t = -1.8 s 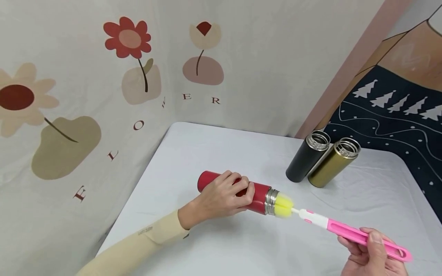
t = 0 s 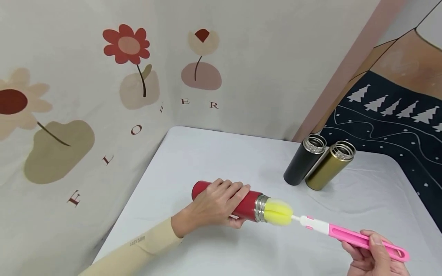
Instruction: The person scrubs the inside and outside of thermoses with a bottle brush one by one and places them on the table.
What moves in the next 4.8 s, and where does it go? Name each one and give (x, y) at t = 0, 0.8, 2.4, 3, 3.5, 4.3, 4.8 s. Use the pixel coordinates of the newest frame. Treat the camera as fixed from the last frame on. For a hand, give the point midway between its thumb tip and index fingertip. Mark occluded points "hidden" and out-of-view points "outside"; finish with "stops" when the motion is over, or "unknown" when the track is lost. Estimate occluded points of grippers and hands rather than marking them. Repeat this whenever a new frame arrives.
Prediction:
red thermos: (231, 201) (229, 197) (227, 204) (230, 195) (242, 204) (228, 207) (226, 203)
pink-handled bottle brush with yellow sponge: (326, 228) (294, 220) (326, 232) (305, 228) (276, 217) (308, 227) (317, 225)
left hand: (241, 201) (238, 198) (238, 206) (244, 194) (254, 209) (241, 208) (238, 203)
right hand: (368, 233) (328, 226) (366, 236) (344, 240) (306, 224) (346, 225) (350, 225)

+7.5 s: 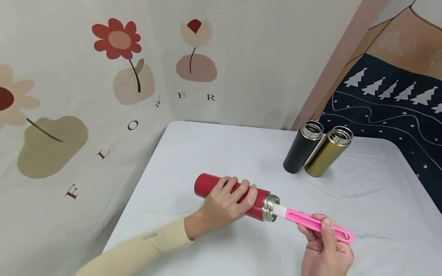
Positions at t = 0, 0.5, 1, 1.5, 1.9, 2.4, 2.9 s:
red thermos: (236, 197) (237, 204) (233, 201) (226, 196) (224, 193) (225, 193) (221, 189)
pink-handled bottle brush with yellow sponge: (283, 212) (270, 212) (294, 215) (319, 213) (327, 207) (332, 190) (331, 196)
left hand: (247, 193) (248, 205) (245, 205) (239, 199) (236, 195) (236, 195) (234, 191)
right hand: (318, 217) (294, 211) (323, 216) (356, 210) (367, 203) (371, 189) (370, 195)

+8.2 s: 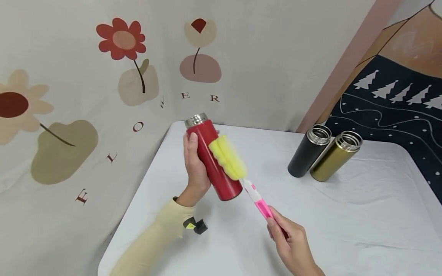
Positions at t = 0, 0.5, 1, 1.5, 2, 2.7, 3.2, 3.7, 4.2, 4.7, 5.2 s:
red thermos: (213, 158) (221, 168) (188, 142) (220, 161) (210, 154) (215, 157) (215, 162) (186, 141) (216, 163) (208, 156) (191, 147)
pink-handled bottle brush with yellow sponge: (256, 196) (254, 184) (263, 214) (255, 182) (253, 196) (255, 193) (249, 181) (256, 214) (250, 181) (251, 194) (258, 214)
left hand: (192, 131) (212, 140) (175, 117) (207, 135) (197, 133) (200, 136) (206, 140) (176, 122) (207, 143) (197, 138) (178, 128)
right hand: (262, 217) (256, 204) (270, 231) (257, 202) (258, 216) (259, 213) (251, 202) (262, 233) (251, 201) (253, 214) (261, 240)

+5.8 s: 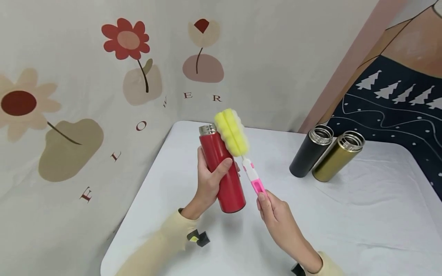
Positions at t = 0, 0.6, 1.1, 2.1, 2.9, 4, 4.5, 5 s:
red thermos: (222, 169) (190, 146) (219, 161) (192, 143) (222, 171) (203, 153) (222, 170) (205, 158)
pink-handled bottle brush with yellow sponge: (253, 176) (259, 214) (259, 197) (259, 216) (255, 181) (257, 214) (255, 184) (249, 207)
left hand: (216, 148) (179, 127) (210, 144) (183, 129) (218, 154) (192, 137) (220, 158) (197, 141)
right hand: (252, 206) (263, 239) (260, 224) (262, 241) (253, 211) (260, 241) (251, 214) (251, 235)

